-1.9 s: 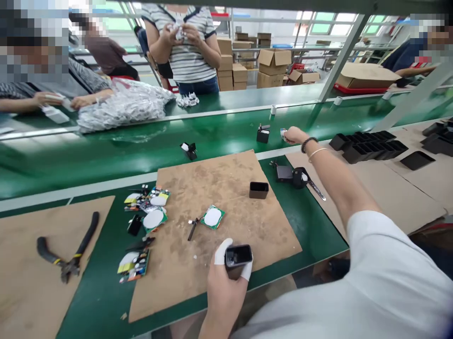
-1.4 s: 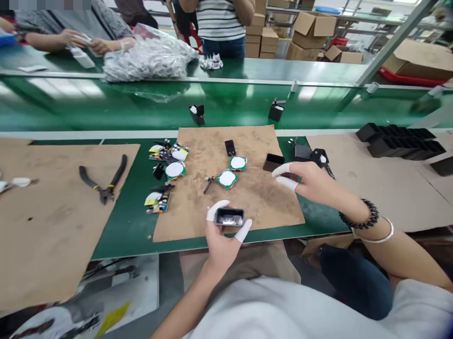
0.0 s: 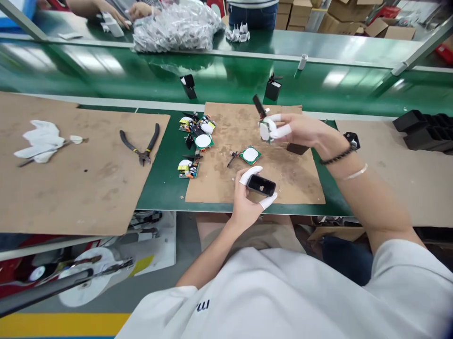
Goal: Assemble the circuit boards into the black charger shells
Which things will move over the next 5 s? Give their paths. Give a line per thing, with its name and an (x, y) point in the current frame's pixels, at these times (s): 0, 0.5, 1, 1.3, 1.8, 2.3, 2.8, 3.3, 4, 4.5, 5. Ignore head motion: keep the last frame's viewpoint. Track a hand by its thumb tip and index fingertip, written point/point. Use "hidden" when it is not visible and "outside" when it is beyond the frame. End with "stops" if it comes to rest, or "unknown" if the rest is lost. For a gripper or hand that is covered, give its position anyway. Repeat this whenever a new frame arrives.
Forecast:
black charger shell: (261, 186) (256, 184) (260, 187) (290, 184) (302, 185) (305, 185) (303, 186) (298, 189) (290, 186) (283, 217) (288, 190)
green circuit board with white pad and plug cap: (266, 130) (296, 179) (287, 178) (320, 183) (330, 192) (327, 191) (326, 191) (316, 195) (304, 189) (284, 196) (298, 189)
left hand: (274, 193)/(259, 169) (268, 186)/(257, 178) (269, 197)/(263, 175) (296, 201)/(296, 175) (298, 199)/(325, 169) (306, 199)/(332, 169) (302, 199)/(330, 170) (307, 198)/(319, 173) (295, 203)/(304, 173) (269, 220)/(289, 216) (290, 202)/(288, 175)
right hand: (264, 137)/(265, 135) (296, 190)/(299, 171) (282, 194)/(286, 170) (306, 198)/(321, 170) (316, 212)/(344, 178) (318, 208)/(338, 177) (319, 207)/(340, 178) (309, 216)/(322, 184) (295, 205)/(308, 161) (302, 202)/(297, 186) (304, 177)/(300, 170)

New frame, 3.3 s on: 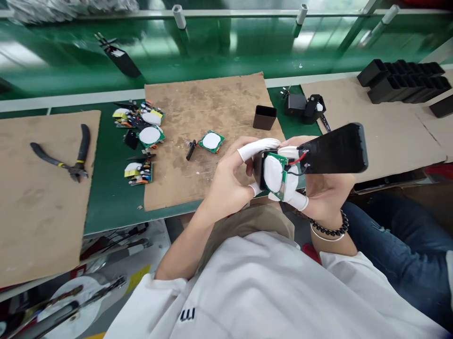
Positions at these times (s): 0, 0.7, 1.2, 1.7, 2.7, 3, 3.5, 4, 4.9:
black charger shell: (259, 169) (255, 167) (243, 203) (253, 172) (250, 156) (252, 156) (247, 176) (245, 184) (246, 185)
green circuit board with white pad and plug cap: (274, 173) (264, 169) (241, 180) (262, 166) hidden hidden (250, 174) (244, 183) (243, 183)
left hand: (271, 177)/(278, 147) (264, 184)/(268, 150) (226, 214)/(258, 200) (262, 183)/(255, 155) (222, 180)/(208, 162) (242, 183)/(225, 158) (262, 196)/(251, 163) (256, 202)/(254, 170) (260, 203)/(254, 168)
right hand: (269, 199)/(279, 158) (259, 188)/(265, 135) (263, 184)/(253, 167) (265, 155)/(259, 147) (254, 165)/(252, 158) (251, 167)/(251, 160) (256, 163)/(254, 161) (246, 155)/(244, 158) (246, 155)/(242, 158)

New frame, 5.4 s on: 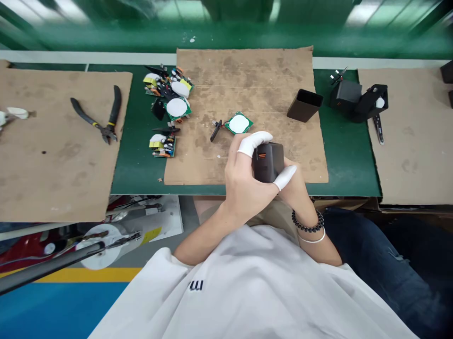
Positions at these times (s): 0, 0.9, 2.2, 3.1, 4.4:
black charger shell: (268, 162) (246, 119) hidden hidden hidden
black charger shell: (304, 105) (304, 105) (304, 105) (304, 105) (273, 148)
green circuit board with white pad and plug cap: (239, 124) (239, 124) (239, 124) (253, 102) (268, 81)
left hand: (291, 164)/(273, 140) (267, 170)/(238, 130) (258, 174)/(251, 150) (258, 173)/(252, 150) (282, 162)/(271, 134)
right hand: (268, 171)/(270, 175) (258, 137)/(244, 115) (249, 136)/(240, 107) (256, 101)/(259, 93) (270, 92)/(267, 89)

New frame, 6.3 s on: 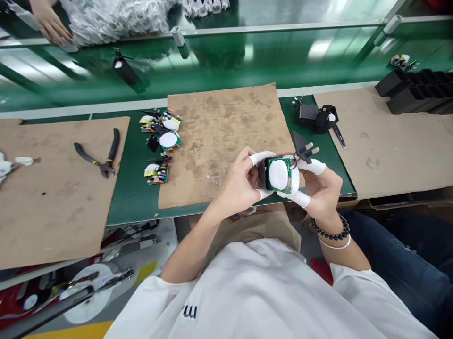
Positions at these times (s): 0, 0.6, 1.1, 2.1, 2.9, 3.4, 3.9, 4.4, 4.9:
black charger shell: (263, 173) (262, 174) (265, 179) (261, 201) (249, 170) (259, 151) (244, 175) stops
green circuit board with white pad and plug cap: (279, 174) (278, 174) (275, 181) (262, 198) hidden hidden hidden hidden hidden
left hand: (267, 188)/(278, 157) (271, 187)/(278, 155) (269, 188)/(280, 158) (267, 244)/(277, 197) (249, 183)/(248, 161) (228, 179)/(225, 165) (251, 185)/(251, 165) (251, 184)/(251, 163) (247, 188)/(245, 159)
right hand: (276, 194)/(289, 163) (273, 196)/(285, 164) (274, 196)/(283, 170) (281, 180)/(273, 162) (255, 176)/(251, 171) (264, 163)/(263, 157) (256, 186)/(244, 172) (256, 185)/(246, 176) (251, 184)/(247, 178)

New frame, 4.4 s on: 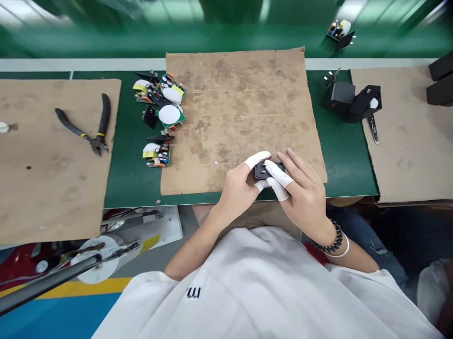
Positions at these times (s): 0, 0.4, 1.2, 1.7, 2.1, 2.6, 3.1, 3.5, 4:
black charger shell: (267, 170) (267, 180) (290, 184) (286, 182) (256, 156) (262, 43) outside stops
green circuit board with white pad and plug cap: (340, 31) (340, 31) (340, 31) (340, 31) (340, 31) (340, 31) (231, 17) (236, 70) (240, 118)
left hand: (266, 178)/(268, 153) (261, 182)/(264, 148) (286, 188)/(275, 149) (303, 196)/(270, 152) (235, 144)/(257, 151) (258, 186)/(257, 165) (254, 190)/(266, 178) (256, 186)/(265, 178) (258, 185)/(267, 180)
right hand: (273, 180)/(263, 169) (268, 179)/(264, 171) (287, 165)/(281, 166) (283, 165)/(272, 165) (285, 147)/(284, 149) (272, 80)/(264, 64) (233, 36)/(238, 27) (266, 40)/(261, 43) outside

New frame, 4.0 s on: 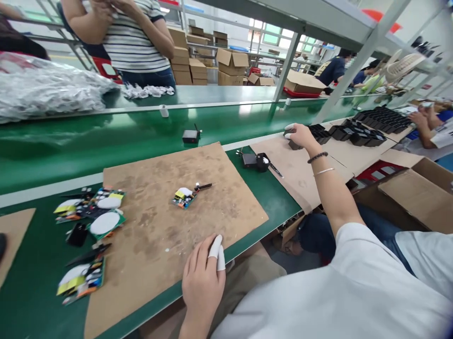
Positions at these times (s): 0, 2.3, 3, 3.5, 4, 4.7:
green circuit board with white pad and plug cap: (183, 197) (183, 197) (183, 197) (175, 194) (176, 182) (258, 190)
bunch of black charger shells: (295, 139) (213, 166) stops
bunch of black charger shells: hidden (308, 133) (214, 200) stops
left hand: (214, 249)/(220, 240) (211, 249)/(221, 234) (193, 258)/(194, 246) (198, 259)/(202, 247) (201, 249)/(197, 234) (237, 228)/(214, 212)
right hand: (286, 138)/(285, 132) (302, 136)/(301, 135) (202, 197)/(200, 196) (167, 201)/(161, 184) (177, 191)/(174, 187) (257, 197)/(249, 181)

